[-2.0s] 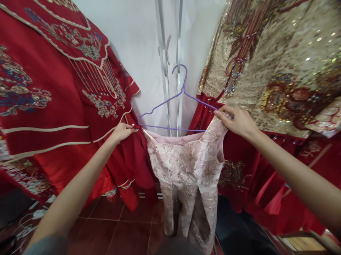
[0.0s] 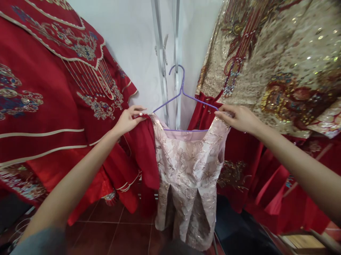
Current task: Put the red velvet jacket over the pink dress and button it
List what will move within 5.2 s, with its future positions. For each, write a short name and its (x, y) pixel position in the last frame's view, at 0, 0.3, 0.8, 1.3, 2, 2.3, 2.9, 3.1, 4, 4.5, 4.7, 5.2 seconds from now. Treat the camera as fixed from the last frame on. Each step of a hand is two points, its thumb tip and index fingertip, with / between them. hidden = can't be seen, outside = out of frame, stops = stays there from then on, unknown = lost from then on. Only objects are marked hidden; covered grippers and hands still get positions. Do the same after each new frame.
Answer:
pink sleeveless dress: (186, 181) (186, 180) (187, 177) (183, 177) (185, 182) (184, 179) (181, 200) stops
red velvet jacket: (145, 152) (130, 153) (163, 115) (163, 118) (180, 121) (181, 118) (181, 120) (180, 120) (180, 123) (185, 145) stops
purple wire hanger: (182, 111) (182, 112) (185, 112) (181, 113) (182, 114) (182, 112) (179, 98) stops
left hand: (148, 118)/(147, 116) (129, 114)/(129, 113) (162, 93)/(163, 93) (160, 99)/(161, 99) (156, 102)/(159, 105) (157, 103)/(160, 105) (134, 118)/(136, 111) (137, 124)/(139, 120) (153, 122)/(153, 126) (175, 138)/(167, 130) (177, 138)/(172, 135) (177, 136)/(177, 134)
right hand: (216, 115)/(218, 118) (213, 108)/(222, 118) (204, 112)/(205, 120) (180, 123)/(179, 130) (208, 112)/(209, 113) (242, 114)/(244, 116) (239, 112)/(242, 103) (241, 126)/(242, 119) (196, 133)/(203, 137) (188, 144)/(190, 132) (186, 139)/(186, 134) (184, 133)/(182, 130)

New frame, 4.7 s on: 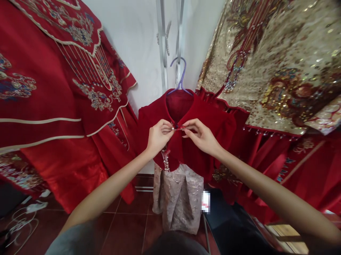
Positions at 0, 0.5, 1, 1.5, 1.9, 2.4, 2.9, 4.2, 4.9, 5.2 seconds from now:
left hand: (176, 131)/(171, 128) (176, 129)/(176, 127) (176, 129)/(176, 127) (182, 128)/(178, 127) (181, 129)/(179, 129) (183, 127)/(184, 128) (184, 128)/(184, 128) (176, 126)/(183, 126) (164, 132)/(172, 141) (164, 146)/(164, 147)
right hand: (185, 132)/(185, 127) (184, 126)/(182, 123) (183, 126)/(181, 124) (181, 127)/(181, 124) (181, 127)/(182, 121) (185, 127)/(185, 119) (186, 126)/(185, 119) (190, 145)/(192, 134) (170, 155)/(168, 145) (167, 148)/(169, 143)

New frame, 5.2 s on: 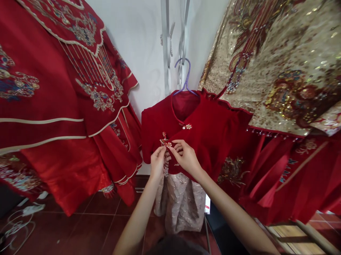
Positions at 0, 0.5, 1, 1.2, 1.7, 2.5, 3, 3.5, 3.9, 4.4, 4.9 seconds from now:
left hand: (168, 147)/(167, 148) (167, 143)/(162, 140) (169, 142)/(164, 138) (169, 142)/(166, 138) (168, 140)/(167, 138) (173, 166)/(174, 165) (175, 164)/(172, 160) (181, 164)/(178, 155) stops
right hand: (171, 148)/(172, 144) (170, 141)/(173, 137) (172, 140)/(172, 139) (172, 139)/(172, 138) (171, 137)/(171, 136) (185, 163)/(186, 159) (188, 158)/(190, 156) (188, 156)/(188, 155) stops

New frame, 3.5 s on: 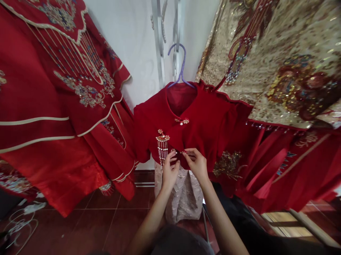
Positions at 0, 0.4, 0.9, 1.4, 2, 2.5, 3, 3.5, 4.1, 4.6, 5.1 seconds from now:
left hand: (178, 160)/(175, 152) (177, 160)/(175, 152) (179, 161)/(177, 153) (178, 160)/(176, 152) (175, 158)/(174, 154) (173, 157)/(174, 154) (171, 159)/(172, 154) (175, 158)/(175, 156) (175, 158)/(172, 157) (174, 158)/(171, 156) (173, 159)/(170, 159)
right hand: (185, 152)/(185, 151) (183, 153)/(184, 152) (183, 153)/(184, 151) (183, 154)/(184, 152) (178, 155)/(178, 153) (178, 155)/(177, 151) (185, 155)/(185, 151) (179, 155)/(179, 152) (178, 157)/(178, 155) stops

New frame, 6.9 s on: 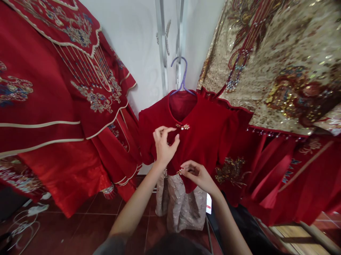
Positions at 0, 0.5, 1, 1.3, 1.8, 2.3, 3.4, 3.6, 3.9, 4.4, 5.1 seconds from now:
pink sleeveless dress: (183, 200) (183, 200) (183, 200) (183, 200) (183, 200) (183, 200) (192, 175) (187, 175) (183, 182) (204, 203) (206, 195)
red velvet jacket: (186, 138) (186, 138) (184, 138) (187, 143) (178, 110) (137, 148) (148, 153) (143, 146) (139, 158) (155, 184) (153, 163)
purple wire hanger: (182, 89) (182, 89) (182, 89) (182, 89) (182, 89) (183, 108) stops
left hand: (176, 135)/(173, 130) (185, 129)/(185, 127) (175, 120)/(177, 110) (156, 117)/(156, 109) (149, 93)/(150, 94) (135, 109)/(136, 109) (151, 109)/(150, 109) (141, 108)/(139, 107) (139, 124)/(138, 124) (175, 157)/(178, 160) (162, 136)/(163, 137)
right hand: (182, 171)/(180, 168) (191, 174)/(189, 171) (193, 145)/(191, 136) (184, 132)/(198, 115) (202, 98)/(217, 74) (209, 114)/(214, 115) (229, 106)/(225, 105) (236, 110)/(235, 111) (239, 137)/(237, 139) (243, 135)/(240, 134) (265, 118)/(263, 117)

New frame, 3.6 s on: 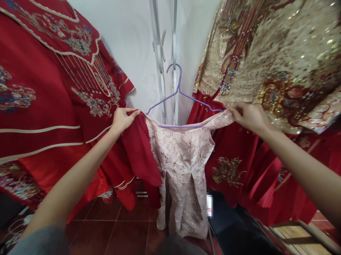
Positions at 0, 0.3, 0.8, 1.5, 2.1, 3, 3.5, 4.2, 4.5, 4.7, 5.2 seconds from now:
pink sleeveless dress: (182, 174) (179, 181) (199, 201) (200, 192) (193, 191) (194, 189) (193, 187) (185, 187) (177, 183) stops
red velvet jacket: (142, 149) (138, 160) (153, 184) (151, 165) (148, 175) (146, 165) (146, 172) (147, 176) (136, 166) (131, 166) (131, 164)
left hand: (139, 112)/(138, 110) (137, 127)/(136, 127) (172, 158)/(175, 161) (159, 138)/(160, 139) (152, 140)/(154, 141) (149, 140)/(152, 141) (149, 140)/(152, 142) (151, 139)/(151, 140) (131, 128)/(132, 128) (132, 130)/(131, 132) (131, 129)/(130, 131)
right hand: (230, 112)/(229, 113) (234, 137)/(232, 139) (234, 135)/(233, 134) (255, 119)/(254, 117) (252, 111)/(251, 110) (264, 108)/(262, 107) (260, 107)/(259, 107) (212, 106)/(211, 108) (214, 103)/(215, 105) (213, 105)/(212, 106) (213, 105)/(213, 105)

